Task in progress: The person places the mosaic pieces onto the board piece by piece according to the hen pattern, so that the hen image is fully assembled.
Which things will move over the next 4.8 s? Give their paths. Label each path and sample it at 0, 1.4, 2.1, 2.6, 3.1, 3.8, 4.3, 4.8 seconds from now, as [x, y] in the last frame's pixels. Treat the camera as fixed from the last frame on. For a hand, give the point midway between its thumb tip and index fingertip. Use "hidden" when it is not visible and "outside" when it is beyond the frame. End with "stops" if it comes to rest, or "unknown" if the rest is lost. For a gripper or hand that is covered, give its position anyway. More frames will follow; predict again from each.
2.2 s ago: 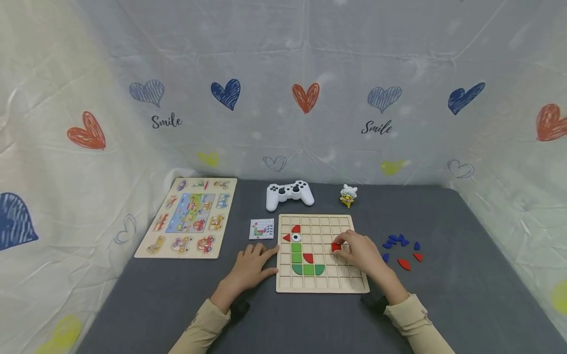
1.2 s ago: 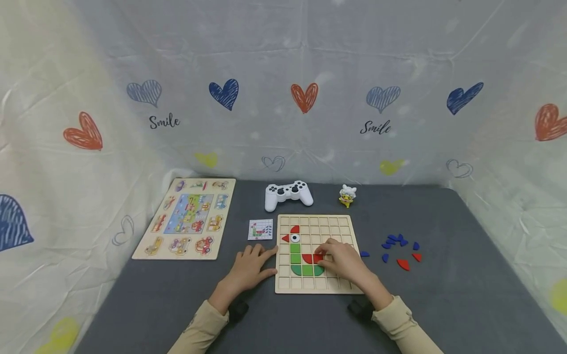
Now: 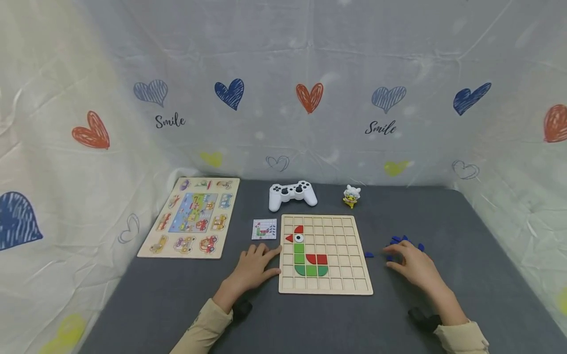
red quarter-circle mosaic piece: hidden [395, 264] [367, 263] [350, 263] [338, 260] [331, 260] stops
right hand: [383, 259] [392, 268] [362, 265] [345, 264] [333, 261] [329, 258] [337, 260] [366, 260]

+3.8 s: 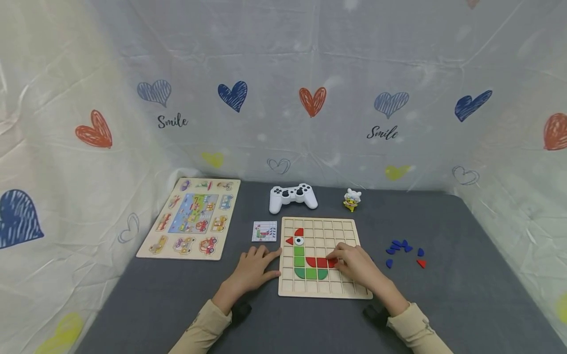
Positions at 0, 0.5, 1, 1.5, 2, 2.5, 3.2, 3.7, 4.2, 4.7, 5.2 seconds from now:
red triangle mosaic piece: [422, 264] [422, 264] [422, 264] [422, 264] [423, 264] [420, 266] [415, 266] [395, 266] [368, 266] [343, 267] [325, 275]
right hand: [329, 261] [337, 264] [366, 264] [395, 265] [415, 268] [418, 270] [412, 269] [391, 267] [364, 267] [340, 270] [320, 277]

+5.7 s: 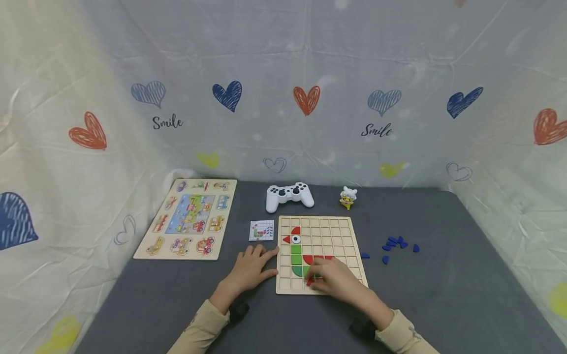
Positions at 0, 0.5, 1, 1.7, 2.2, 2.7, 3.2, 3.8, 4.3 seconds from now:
small blue mosaic piece: [365, 256] [365, 256] [365, 256] [365, 256] [365, 256] [364, 254] [364, 253] [355, 248] [340, 245]
right hand: [305, 285] [303, 289] [306, 289] [330, 274] [362, 260] [363, 257] [363, 255] [354, 250] [340, 248]

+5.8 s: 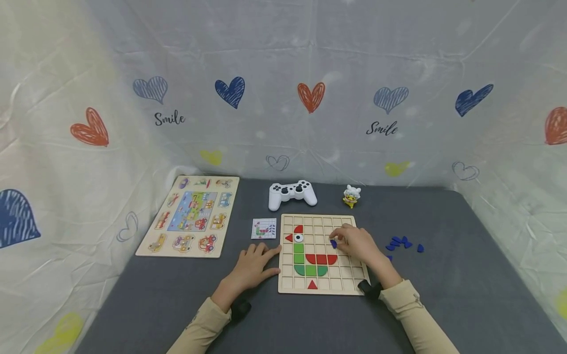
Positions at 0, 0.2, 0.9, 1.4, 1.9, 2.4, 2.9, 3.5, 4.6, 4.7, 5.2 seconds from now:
small blue mosaic piece: [390, 258] [390, 258] [390, 258] [390, 258] [390, 258] [390, 258] [390, 258] [388, 258] [358, 243] [355, 242] [343, 241]
right hand: [331, 243] [330, 245] [328, 250] [331, 251] [337, 248] [363, 251] [386, 253] [387, 261] [356, 246] [352, 245] [340, 243]

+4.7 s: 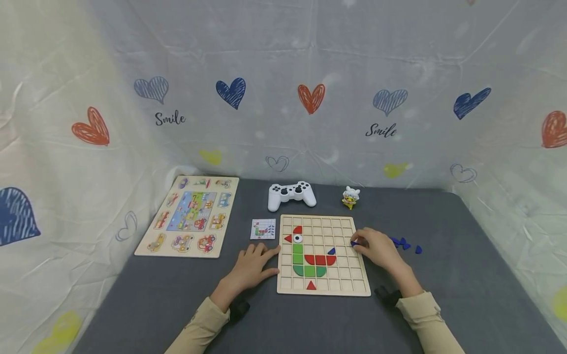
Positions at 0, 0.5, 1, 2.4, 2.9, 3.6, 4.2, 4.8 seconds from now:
small blue mosaic piece: [353, 243] [342, 242] stops
small blue mosaic piece: [389, 248] [389, 248] [389, 248] hidden [389, 247] [384, 249] [362, 249] [347, 251]
right hand: [351, 246] [339, 244] [338, 242] [372, 241] [386, 248] [381, 251] [359, 251] [343, 253]

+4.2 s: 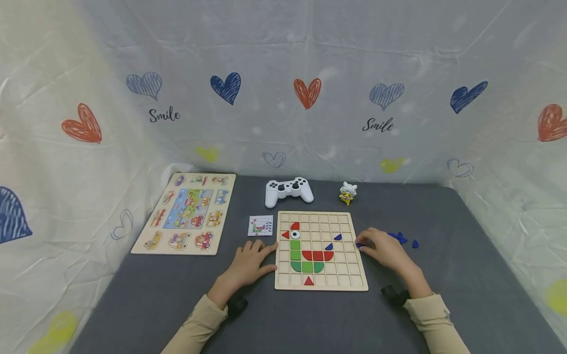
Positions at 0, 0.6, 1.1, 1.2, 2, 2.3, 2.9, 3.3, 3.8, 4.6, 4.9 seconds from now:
small blue mosaic piece: [360, 245] [344, 246] [339, 247] stops
right hand: [356, 247] [341, 249] [335, 249] [336, 249] [342, 249] [351, 244] [378, 239] [390, 240] [387, 241] stops

